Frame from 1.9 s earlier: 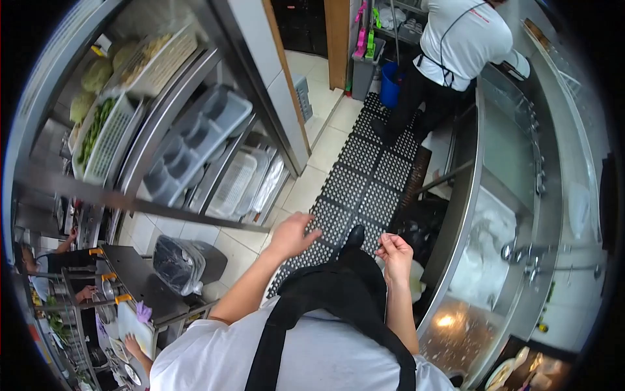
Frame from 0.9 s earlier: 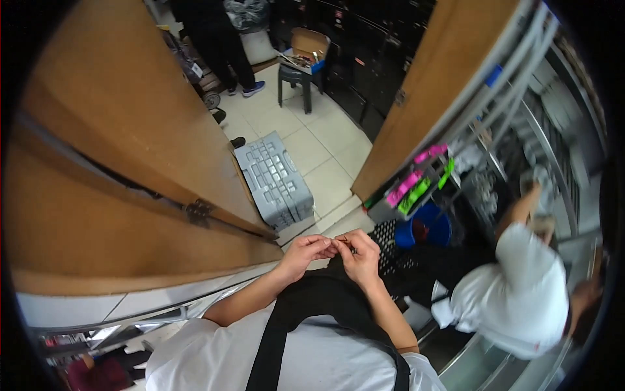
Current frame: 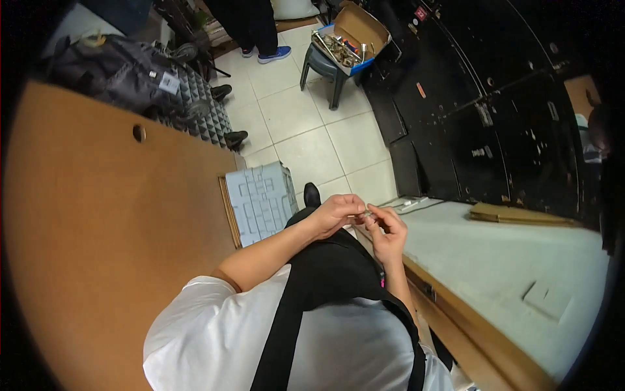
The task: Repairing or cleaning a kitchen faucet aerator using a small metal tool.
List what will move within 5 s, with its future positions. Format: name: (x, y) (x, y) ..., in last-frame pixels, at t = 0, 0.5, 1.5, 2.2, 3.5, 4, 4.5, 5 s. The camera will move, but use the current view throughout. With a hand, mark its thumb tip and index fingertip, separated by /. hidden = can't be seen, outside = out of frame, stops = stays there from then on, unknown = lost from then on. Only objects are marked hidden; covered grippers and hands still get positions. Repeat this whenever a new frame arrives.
brass valve fitting: hidden hidden hidden (337, 29) outside outside outside outside
small metal hex key: (365, 214) (346, 112) hidden hidden outside outside outside outside
left hand: (362, 206)/(363, 209) (341, 113)/(339, 111) (338, 53)/(332, 53) (340, 29)/(340, 29) outside outside outside outside
right hand: (369, 217)/(369, 208) (352, 116)/(351, 112) (384, 52)/(386, 51) (369, 52)/(371, 51) outside outside outside outside

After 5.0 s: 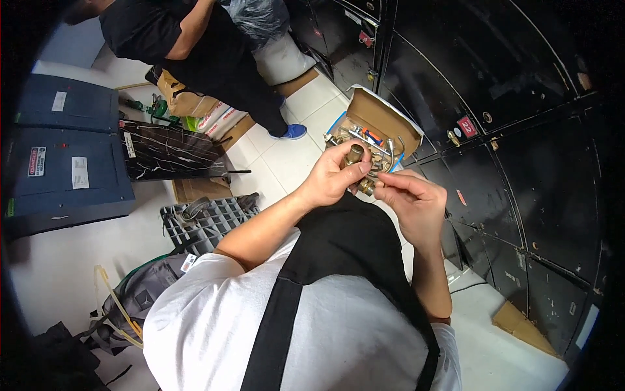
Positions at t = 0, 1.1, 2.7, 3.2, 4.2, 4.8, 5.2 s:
brass valve fitting: (359, 169) (350, 183) (353, 190) (358, 194) (357, 193) (349, 185) (357, 183)
small metal hex key: (373, 177) (362, 192) (366, 197) (374, 204) (369, 196) (357, 185) (369, 189)
left hand: (368, 166)/(365, 167) (357, 177)/(358, 181) (365, 184)/(359, 191) (368, 194)/(361, 194) (368, 180)/(363, 188) (356, 175)/(356, 182) (365, 176)/(367, 179)
right hand: (379, 187)/(383, 170) (369, 198)/(372, 192) (372, 197)/(377, 200) (378, 199)/(381, 202) (376, 197)/(379, 199) (362, 187)/(370, 188) (374, 192)/(377, 193)

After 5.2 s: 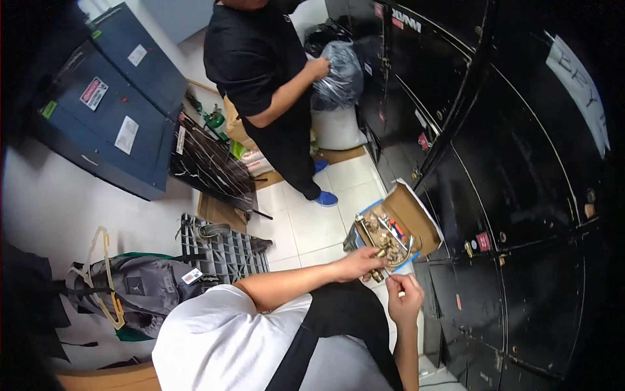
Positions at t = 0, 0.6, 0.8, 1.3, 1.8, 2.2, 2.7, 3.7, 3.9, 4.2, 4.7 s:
brass valve fitting: (378, 266) (380, 253) (346, 157) (377, 248) (378, 275) (379, 277) (378, 277) (367, 281) (360, 286) (357, 255) (377, 230)
small metal hex key: (388, 274) hidden hidden hidden (387, 287) (387, 287) (385, 285) (373, 285) hidden hidden hidden
left hand: (386, 262)/(387, 265) (386, 251)/(383, 256) (346, 141)/(350, 151) (383, 239)/(381, 246) (388, 278)/(381, 283) (389, 278)/(382, 284) (387, 277)/(380, 283) (374, 283)/(371, 286) (365, 282)/(362, 283) (357, 259)/(353, 258) (379, 238)/(376, 231)
right hand: (391, 278)/(393, 279) (390, 281)/(393, 279) (389, 284)/(393, 284) (397, 288)/(402, 281) (391, 289)/(389, 292) (390, 290)/(393, 293) (389, 293)/(391, 291) (375, 289)/(374, 290) (369, 295)/(369, 296) (378, 291)/(377, 288) (372, 320)/(374, 321)

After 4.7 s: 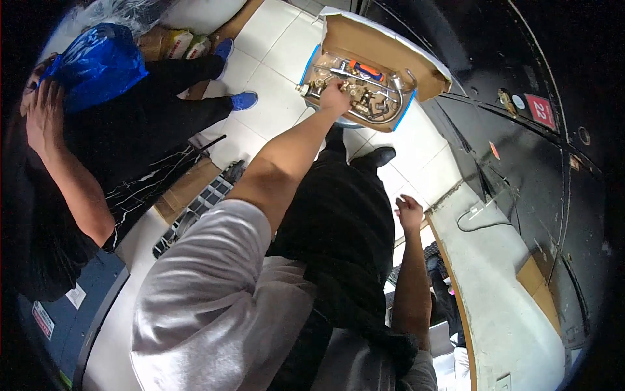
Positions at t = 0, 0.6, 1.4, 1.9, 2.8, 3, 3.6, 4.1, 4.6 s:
brass valve fitting: (340, 88) (326, 81) stops
chrome gooseneck faucet spout: (355, 113) (355, 113) (355, 113) (354, 114) (348, 111) (350, 111) (349, 101) (349, 104) (353, 108)
left hand: (349, 93)/(340, 84) (284, 155)/(284, 159) (319, 44)/(296, 28) (312, 100)/(306, 87) (306, 101)/(307, 86) (308, 102)/(308, 87) (321, 74)/(320, 56) (322, 72)/(319, 60) (319, 82)/(316, 69)
right hand: (397, 199)/(400, 194) (390, 216)/(391, 215) (416, 206)/(415, 203) (404, 103)/(413, 94) (393, 118)/(402, 115) (391, 117)/(397, 117) (357, 127)/(361, 126) (357, 128)/(362, 125) (372, 110)/(372, 101)

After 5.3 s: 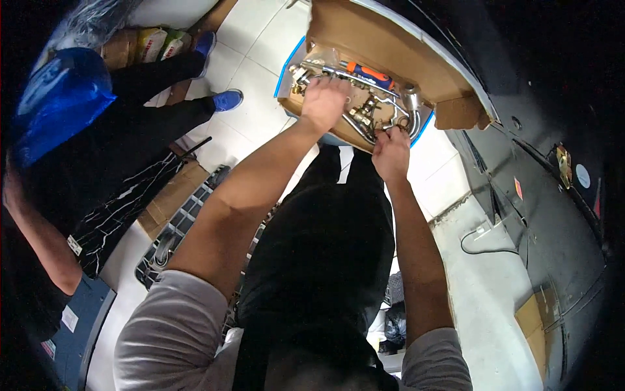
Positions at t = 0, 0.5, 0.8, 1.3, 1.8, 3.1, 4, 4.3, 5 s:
left hand: (344, 98)/(347, 93) (342, 119)/(346, 110) (342, 119)/(349, 107) (353, 102)/(357, 92) (347, 123)/(349, 109) (321, 132)/(323, 122) (322, 131)/(322, 124) (325, 136)/(325, 128) (327, 136)/(327, 128)
right hand: (381, 144)/(379, 134) (380, 141)/(390, 111) (384, 123)/(395, 103) (393, 121)/(395, 112) (376, 136)/(375, 121) (392, 155)/(391, 146) (394, 151)/(393, 138) (399, 156)/(395, 137) (383, 135)/(386, 134)

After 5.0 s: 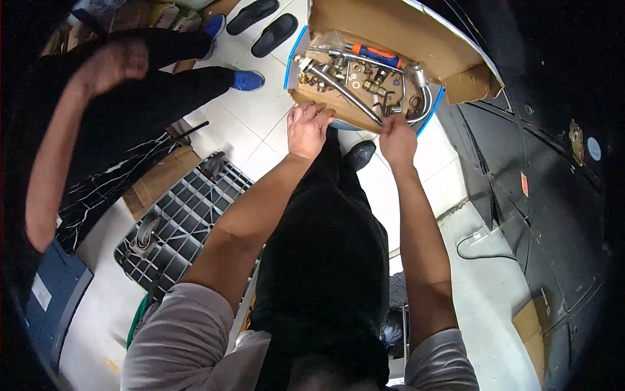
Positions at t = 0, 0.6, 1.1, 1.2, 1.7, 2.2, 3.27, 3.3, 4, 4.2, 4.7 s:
chrome gooseneck faucet spout: (361, 106) (361, 106) (361, 106) (361, 106) (361, 106) (361, 106) (361, 106) (361, 106) (355, 109) (357, 118) (374, 181)
left hand: (332, 120)/(332, 111) (332, 120)/(332, 111) (334, 115)/(335, 104) (337, 113)/(341, 94) (362, 80)/(351, 78) (361, 80)/(354, 79) (318, 135)/(318, 137) (321, 139)/(321, 141) (331, 158)/(328, 159) (328, 164)/(328, 164) (325, 100)/(320, 89)
right hand: (389, 124)/(392, 123) (427, 126)/(423, 125) (415, 130)/(414, 127) (404, 148)/(403, 144) (381, 199)/(382, 197) (387, 202)/(389, 199) (386, 137)/(385, 135) (383, 129)/(382, 125) (349, 113)/(360, 113) (350, 121)/(363, 125) (371, 185)/(387, 179)

